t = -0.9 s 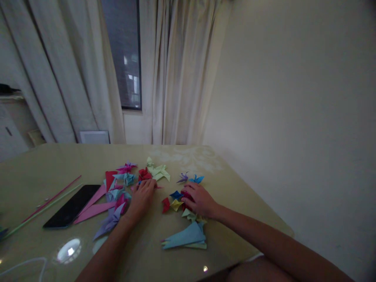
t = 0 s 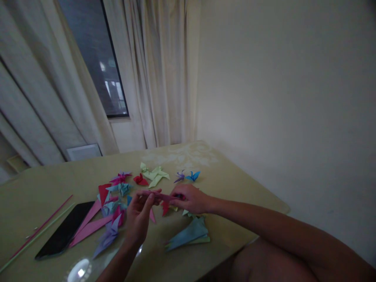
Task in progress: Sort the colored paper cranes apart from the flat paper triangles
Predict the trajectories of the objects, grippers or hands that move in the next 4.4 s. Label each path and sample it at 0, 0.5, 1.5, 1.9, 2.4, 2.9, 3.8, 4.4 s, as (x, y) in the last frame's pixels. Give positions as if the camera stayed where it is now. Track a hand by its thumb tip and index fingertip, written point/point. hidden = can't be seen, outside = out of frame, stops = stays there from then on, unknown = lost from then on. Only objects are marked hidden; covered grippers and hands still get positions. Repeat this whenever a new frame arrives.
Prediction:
pink paper triangle: (159, 196) (179, 207) (190, 231) (187, 233) (191, 229) (191, 229) (191, 229) hidden
pink paper triangle: (152, 215) (152, 215) (152, 215) (154, 215) (165, 201) (170, 212) (189, 214) (192, 226)
left hand: (153, 193)/(150, 194) (169, 211)/(171, 203) (143, 207)/(153, 201) (147, 208)/(154, 209) (162, 203)/(161, 200) (172, 210)/(172, 210) (178, 214)/(179, 216) (183, 223)/(182, 226)
right hand: (168, 205)/(168, 198) (176, 201)/(185, 207) (189, 228)/(193, 229) (191, 229)/(191, 230) (181, 218)/(180, 211) (178, 199)/(183, 201) (180, 197)/(182, 208) (187, 222)/(188, 218)

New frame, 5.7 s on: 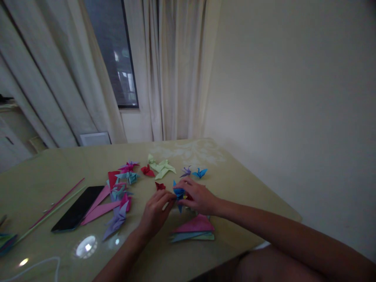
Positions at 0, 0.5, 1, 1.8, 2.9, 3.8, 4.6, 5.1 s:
blue paper crane: (179, 192) (201, 172) (210, 174) stops
dark red paper crane: (160, 186) (161, 186) (170, 191) stops
pale green paper crane: (164, 168) (164, 168) (168, 168) (173, 144) (191, 164) stops
pale green paper crane: (152, 161) (152, 161) (152, 161) (152, 161) (180, 184) (179, 191) hidden hidden
red paper crane: (147, 172) (147, 172) (147, 172) (147, 172) (147, 172) (147, 172) (160, 181) (169, 185)
left hand: (172, 198)/(175, 199) (162, 188)/(160, 181) (164, 172)/(164, 166) (175, 155)/(176, 151) (176, 189)/(179, 175) (158, 187)/(161, 179) (159, 188)/(166, 183) (166, 192)/(173, 189)
right hand: (179, 204)/(174, 191) (197, 173)/(196, 174) (208, 172)/(207, 173) (204, 176)/(201, 176) (182, 190)/(180, 181) (183, 188)/(182, 189) (168, 187)/(168, 181) (169, 187)/(169, 185)

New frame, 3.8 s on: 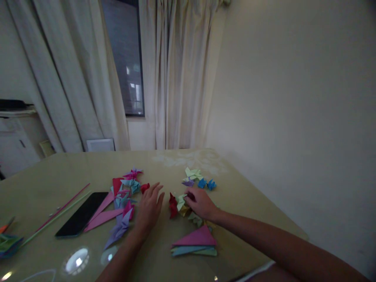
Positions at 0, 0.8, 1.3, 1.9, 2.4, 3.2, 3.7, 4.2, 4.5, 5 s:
pale green paper crane: (182, 201) hidden hidden hidden hidden (179, 191) stops
red paper crane: (145, 188) (165, 189) (175, 193) (175, 192) (189, 185) (195, 186) stops
light blue paper crane: (121, 201) (121, 201) (121, 201) (121, 201) hidden hidden (176, 198) (179, 196) (182, 200) (182, 200)
light blue paper crane: (126, 183) (126, 183) (126, 183) (126, 183) (126, 183) (126, 183) (126, 183) (140, 190) (146, 192) (172, 196)
left hand: (161, 195)/(164, 188) (162, 196)/(169, 192) (169, 201)/(176, 198) (173, 205)/(179, 202) (149, 193)/(151, 188) (148, 196)/(151, 192) (171, 200)/(172, 197) (135, 198)/(133, 193) (146, 195)/(150, 187) (174, 203)/(170, 188)
right hand: (186, 197)/(185, 198) (172, 196)/(171, 190) (172, 196)/(172, 193) (176, 196)/(175, 197) (193, 181)/(193, 184) (199, 182)/(197, 179) (174, 202)/(172, 197) (184, 196)/(183, 197) (184, 195)/(184, 196) (175, 199)/(174, 196)

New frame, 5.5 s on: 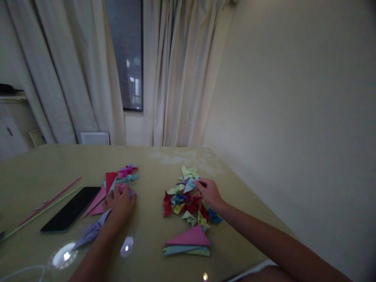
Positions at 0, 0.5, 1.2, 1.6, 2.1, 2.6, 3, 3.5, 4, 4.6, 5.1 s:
purple paper triangle: (132, 193) (132, 193) (132, 193) (132, 193) (132, 193) (138, 194) (164, 185) (216, 185) (227, 210) (220, 213) (221, 218)
light blue paper crane: (190, 185) (199, 174) (194, 177) stops
pink paper crane: (122, 188) (142, 183) (172, 193) (176, 194) (180, 181) (172, 175) stops
left hand: (131, 193)/(127, 187) (142, 185)/(139, 189) (169, 203)/(174, 201) (171, 206)/(178, 202) (142, 192)/(141, 186) (140, 197)/(138, 197) (153, 188)/(153, 187) (164, 198)/(161, 192) (150, 202)/(148, 198) (142, 201)/(134, 192) (146, 203)/(139, 205)
right hand: (194, 181)/(193, 185) (201, 171)/(198, 177) (175, 194)/(173, 190) (178, 194)/(176, 186) (179, 183)/(177, 181) (178, 183)/(174, 180) (170, 193)/(167, 191) (176, 201)/(174, 201) (194, 207)/(195, 201) (208, 211)/(206, 214) (219, 215)/(209, 219)

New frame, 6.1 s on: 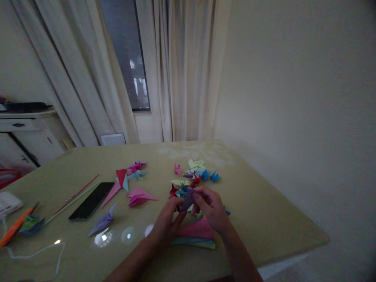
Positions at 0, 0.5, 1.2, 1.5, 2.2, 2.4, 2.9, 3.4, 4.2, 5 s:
pink paper triangle: (141, 193) (141, 193) (141, 193) (151, 206) (177, 206) (190, 206) (201, 212) (213, 227) (184, 226) (187, 225)
purple paper triangle: (189, 199) (198, 232) (192, 244) stops
magenta paper crane: (137, 201) (137, 201) (137, 201) (137, 201) (137, 201) (137, 201) (137, 201) (137, 201) (138, 204) (188, 178)
left hand: (183, 212)/(186, 207) (186, 231)/(185, 223) (145, 196)/(145, 190) (147, 197)/(152, 197) unknown
right hand: (194, 193)/(190, 195) (200, 216)/(200, 218) (200, 215)/(201, 213) (188, 234)/(189, 222) (178, 221)/(180, 209) (186, 205)/(187, 194) (194, 209)/(196, 193) (197, 219)/(197, 210) (185, 223)/(179, 214) (184, 181)/(183, 177)

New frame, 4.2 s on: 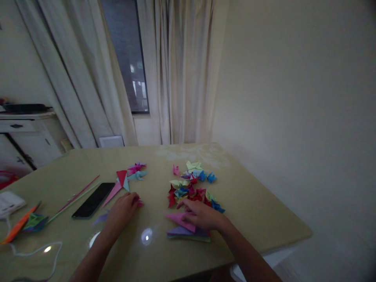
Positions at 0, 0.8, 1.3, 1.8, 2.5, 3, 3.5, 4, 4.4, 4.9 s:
pink paper triangle: (182, 219) (185, 219) (193, 219) (199, 218) (191, 221) stops
purple paper triangle: (189, 232) (189, 232) (209, 220) (205, 221) (201, 232) stops
magenta paper crane: (139, 203) (186, 176) (209, 170) (223, 167) (214, 168) (214, 168) (212, 165) (204, 169) stops
light blue paper crane: (139, 175) (139, 175) (139, 175) (139, 175) (139, 175) (139, 175) (139, 175) (140, 175) (148, 165) (174, 155)
left hand: (137, 199)/(139, 201) (178, 187)/(177, 182) (204, 231)/(207, 215) (197, 228)/(203, 215) (185, 199)/(187, 184) (188, 193)/(189, 181) (188, 176)/(188, 166) (139, 176)/(139, 173) (153, 163)/(151, 162) (171, 162)/(173, 159)
right hand: (183, 219)/(177, 211) (182, 181)/(181, 177) (203, 170)/(203, 170) (220, 163)/(219, 167) (198, 190)/(200, 185) (201, 176)/(201, 170) (211, 165)/(212, 166) (208, 166)/(207, 166) (179, 166)/(179, 165) (175, 161)/(175, 160)

